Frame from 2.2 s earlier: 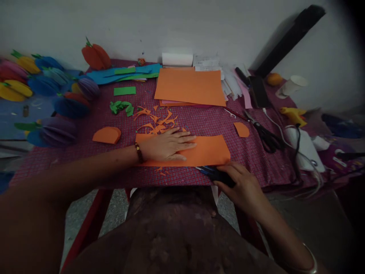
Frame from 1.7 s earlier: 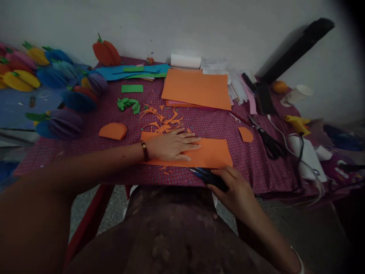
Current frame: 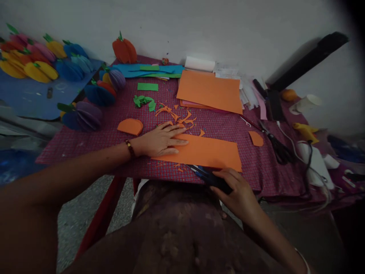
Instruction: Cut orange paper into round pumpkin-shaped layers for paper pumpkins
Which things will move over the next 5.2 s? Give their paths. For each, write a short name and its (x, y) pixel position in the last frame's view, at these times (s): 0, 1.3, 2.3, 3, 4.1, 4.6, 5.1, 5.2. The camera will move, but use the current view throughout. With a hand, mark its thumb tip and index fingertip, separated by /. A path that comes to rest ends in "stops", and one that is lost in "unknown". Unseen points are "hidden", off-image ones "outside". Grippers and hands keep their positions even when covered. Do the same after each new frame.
blue and black utility knife: (212, 179) (192, 173) (180, 169) (212, 160) (239, 130) (239, 130) (239, 130) hidden
folded orange paper strip: (197, 151) (198, 152) (200, 153) (196, 152) (197, 151) (203, 149) (226, 83) (222, 87)
left hand: (177, 153)/(187, 144) (178, 152)/(188, 142) (176, 137)/(180, 124) (175, 138)/(180, 123) (169, 125)/(171, 127) (164, 119)/(168, 121) (208, 95)/(206, 93) (219, 92)/(217, 91)
right hand: (213, 184)/(213, 174) (194, 178)/(194, 169) (183, 174)/(182, 166) (213, 166)/(214, 157) (207, 154)/(206, 134) (214, 145)/(211, 145) (234, 97)/(231, 95) (233, 99)/(228, 98)

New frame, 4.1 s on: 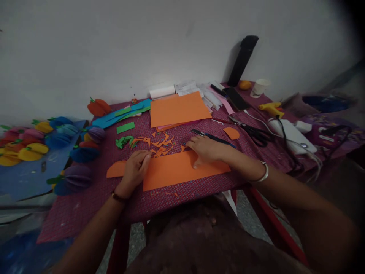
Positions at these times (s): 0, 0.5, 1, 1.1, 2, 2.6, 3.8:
folded orange paper strip: (184, 168) (186, 166) (179, 107) (178, 110) (186, 129) (185, 130) (163, 128)
left hand: (149, 156)/(153, 156) (142, 154)/(148, 153) (166, 124)/(167, 120) (172, 120)/(174, 116) (195, 149)/(196, 139) (200, 155)/(200, 145) (163, 130)/(159, 117)
right hand: (194, 167)/(186, 149) (194, 157)/(192, 158) (190, 114)/(189, 112) (190, 115)/(188, 115) (189, 119)/(188, 120) (189, 122)/(184, 121) (182, 131)/(186, 131)

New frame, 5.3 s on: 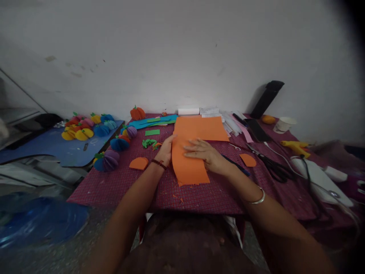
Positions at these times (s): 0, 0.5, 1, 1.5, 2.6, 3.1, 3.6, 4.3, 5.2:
folded orange paper strip: (188, 158) (190, 144) (194, 144) (195, 144) (203, 149) (204, 150) (203, 150) (203, 152) (203, 153)
left hand: (179, 135)/(186, 134) (182, 135)/(184, 131) (189, 136)/(191, 134) (185, 134)/(191, 134) (195, 141)/(197, 139) (196, 141)/(197, 140) (196, 142)/(197, 144) (195, 146)/(195, 137) (195, 147)/(196, 146)
right hand: (194, 161)/(183, 156) (194, 150)/(192, 151) (200, 144)/(201, 144) (199, 145)/(200, 147) (215, 134)/(218, 136) (216, 134)/(219, 136) (214, 134)/(213, 134) (210, 138)/(214, 145) (210, 139)/(212, 144)

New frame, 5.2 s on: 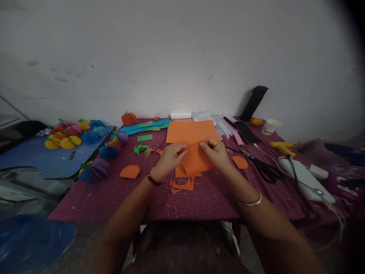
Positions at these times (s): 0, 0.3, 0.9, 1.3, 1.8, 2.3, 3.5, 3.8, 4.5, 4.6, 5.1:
blue and black utility knife: (234, 171) (234, 171) (234, 171) (234, 171) (234, 171) (234, 171) (234, 171) (234, 171) (234, 171) (234, 171) (218, 162)
folded orange paper strip: (196, 158) (193, 166) (188, 149) (189, 146) (187, 143) (192, 147) (187, 143) (191, 145) (188, 143) (190, 146) (169, 135)
left hand: (187, 152)/(188, 151) (191, 156)/(185, 161) (178, 142)/(175, 148) (177, 141)/(174, 146) (174, 140)/(173, 142) (179, 143)/(179, 144) (174, 140)/(174, 143) (177, 142)/(177, 144) (175, 140)/(175, 142) (179, 142)/(178, 143) (159, 136)/(158, 136)
right hand: (202, 144)/(203, 149) (194, 151)/(194, 156) (199, 144)/(197, 140) (199, 144)/(201, 141) (196, 148)/(198, 151) (203, 143)/(201, 139) (200, 143)/(200, 149) (205, 137)/(203, 144) (208, 135)/(207, 140) (208, 135)/(205, 139) (219, 162)/(218, 157)

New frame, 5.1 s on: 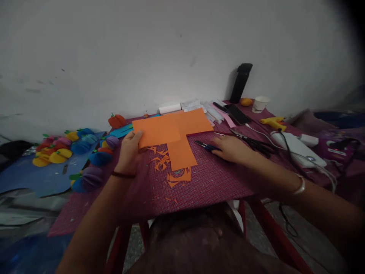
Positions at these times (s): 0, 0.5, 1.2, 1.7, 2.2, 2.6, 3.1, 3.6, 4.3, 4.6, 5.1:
blue and black utility knife: (212, 149) (197, 165) (193, 168) (194, 167) (196, 166) (196, 167) (197, 167) (197, 168) (199, 166) stops
folded orange paper strip: (157, 131) (152, 135) (151, 138) (153, 138) (158, 139) (161, 141) (162, 143) (164, 145) (165, 146) stops
left hand: (146, 134)/(145, 133) (143, 139)/(140, 142) (141, 141)/(140, 143) (143, 140)/(142, 142) (147, 141)/(147, 142) (149, 142)/(149, 142) (151, 143)/(150, 144) (153, 144)/(153, 144) (155, 145)/(154, 147) stops
right hand: (212, 149)/(211, 145) (195, 156)/(188, 150) (190, 159)/(187, 166) (191, 157)/(185, 161) (193, 156)/(187, 163) (192, 156)/(189, 165) (192, 155)/(191, 167) (191, 156)/(190, 166) (193, 155)/(191, 165) stops

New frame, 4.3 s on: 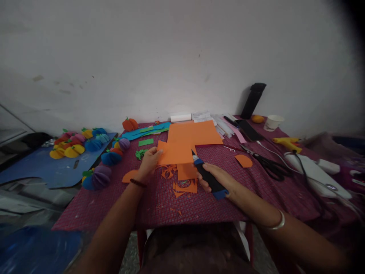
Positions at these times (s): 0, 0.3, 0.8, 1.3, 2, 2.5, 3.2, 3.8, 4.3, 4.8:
blue and black utility knife: (209, 178) (210, 177) (210, 177) (212, 177) (211, 183) (210, 184) (209, 186) (208, 178) (209, 178) (214, 169)
folded orange paper strip: (175, 153) (177, 153) (177, 154) (169, 151) (166, 154) (163, 154) (161, 157) (175, 155) (174, 156) (169, 156)
left hand: (165, 150)/(164, 152) (167, 151)/(166, 152) (167, 152)/(166, 152) (161, 150)/(161, 150) (157, 149)/(157, 149) (153, 148)/(153, 149) (151, 149)/(151, 149) (165, 152)/(166, 151) (165, 153)/(165, 152) (161, 151)/(161, 150)
right hand: (203, 165)/(200, 176) (204, 164)/(200, 177) (204, 164)/(201, 174) (205, 166)/(202, 173) (204, 171)/(201, 182) (202, 173)/(201, 185) (200, 176)/(196, 182) (204, 165)/(199, 176) (204, 164)/(200, 173) (208, 160)/(205, 164)

